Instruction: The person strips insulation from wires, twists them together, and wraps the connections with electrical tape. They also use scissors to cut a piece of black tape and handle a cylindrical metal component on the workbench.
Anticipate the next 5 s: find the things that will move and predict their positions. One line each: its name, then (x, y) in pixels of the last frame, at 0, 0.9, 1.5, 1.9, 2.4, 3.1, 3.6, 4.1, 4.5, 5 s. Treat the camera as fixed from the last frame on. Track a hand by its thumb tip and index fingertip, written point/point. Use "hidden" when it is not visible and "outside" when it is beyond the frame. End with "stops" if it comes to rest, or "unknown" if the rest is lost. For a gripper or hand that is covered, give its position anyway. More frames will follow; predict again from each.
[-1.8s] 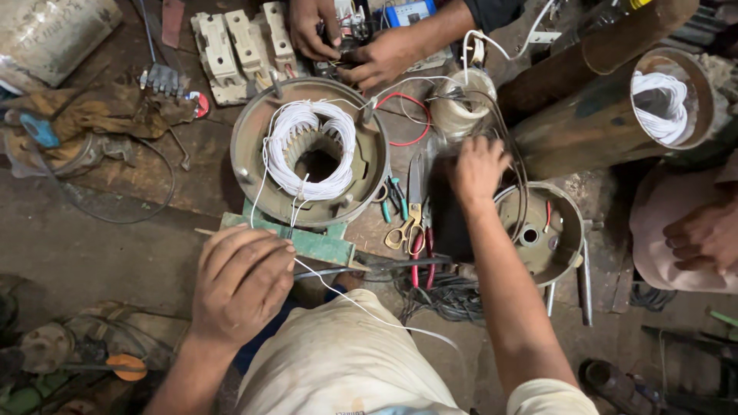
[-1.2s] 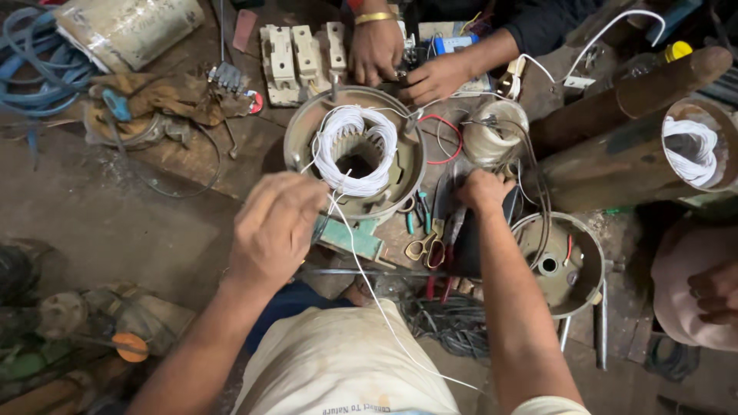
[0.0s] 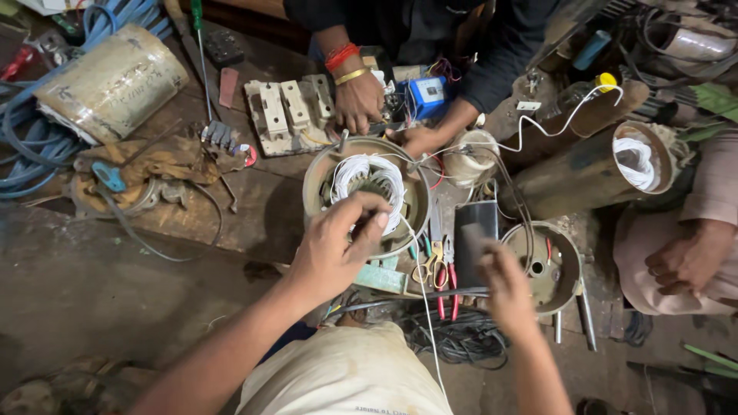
white insulated lead wire: (424, 294) (349, 154) (425, 332) (412, 358) (438, 314) (491, 340) (478, 339) (519, 367) (490, 340) (468, 339)
small flat metal blade: (475, 242) (406, 237) (397, 238) (397, 275) (394, 269) (391, 262) (376, 285) (433, 336) (410, 319) (380, 295)
left hand: (384, 220)/(381, 209) (388, 194)/(387, 185) (379, 236)/(380, 222) (375, 279)/(365, 273) (361, 267)/(337, 263) (360, 277)/(349, 275) (358, 306)/(353, 290) (363, 303)/(345, 290) (376, 296)/(358, 287) (361, 304)/(342, 286)
right hand: (485, 261)/(481, 246) (399, 264)/(418, 218) (392, 252)/(398, 221) (393, 298)/(400, 272) outside/(577, 391) (369, 287)/(391, 250) (369, 310)/(376, 276) (426, 363)/(440, 327) (461, 382)/(452, 371) (367, 318)/(385, 277)

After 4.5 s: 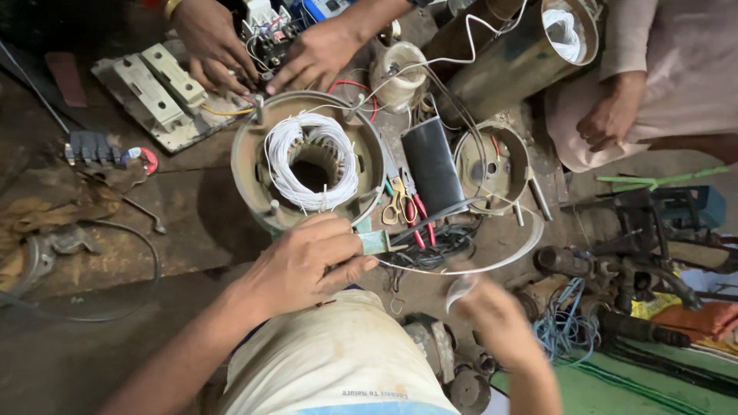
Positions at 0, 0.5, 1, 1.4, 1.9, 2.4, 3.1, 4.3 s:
white insulated lead wire: (498, 264) (476, 269) (507, 285) (447, 240) (485, 262) (514, 279) (501, 346) (482, 272)
small flat metal blade: (407, 267) (372, 260) (375, 291) (380, 288) (386, 285) hidden hidden (469, 302)
left hand: (373, 266)/(349, 262) (360, 280)/(331, 268) (357, 291)/(329, 274) (366, 270)/(335, 262) (361, 286)/(338, 275) (369, 274)/(334, 267) (345, 277)/(313, 264) (361, 270)/(330, 258)
right hand: (463, 296)/(451, 289) (367, 286)/(371, 240) (378, 308)/(372, 274) (412, 300)/(404, 264) (391, 317)/(389, 281) (514, 336)/(518, 305) (495, 342)/(503, 296) (476, 322)/(468, 284)

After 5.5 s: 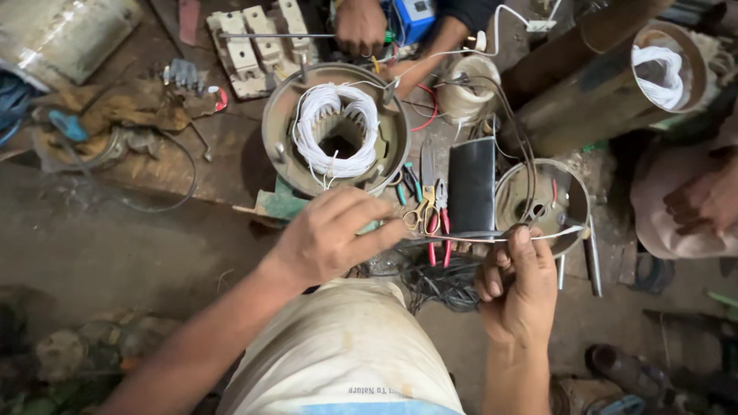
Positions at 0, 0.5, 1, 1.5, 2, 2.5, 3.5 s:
white insulated lead wire: (490, 240) (491, 229) (493, 234) (499, 249) (491, 273) (509, 286) (509, 246)
small flat metal blade: hidden hidden hidden (549, 242) (511, 307) (552, 303) (407, 230)
left hand: (380, 237)/(397, 225) (402, 232)/(394, 244) (337, 222)/(340, 222) (373, 236)/(381, 211) (381, 244)/(387, 240) (346, 240)/(340, 236) (354, 246)/(363, 232)
right hand: (526, 231)/(516, 248) (515, 216)/(507, 233) (520, 225)/(512, 240) (552, 252)/(541, 257) (537, 273)/(525, 274) (575, 300)/(569, 297) (391, 249)/(399, 211)

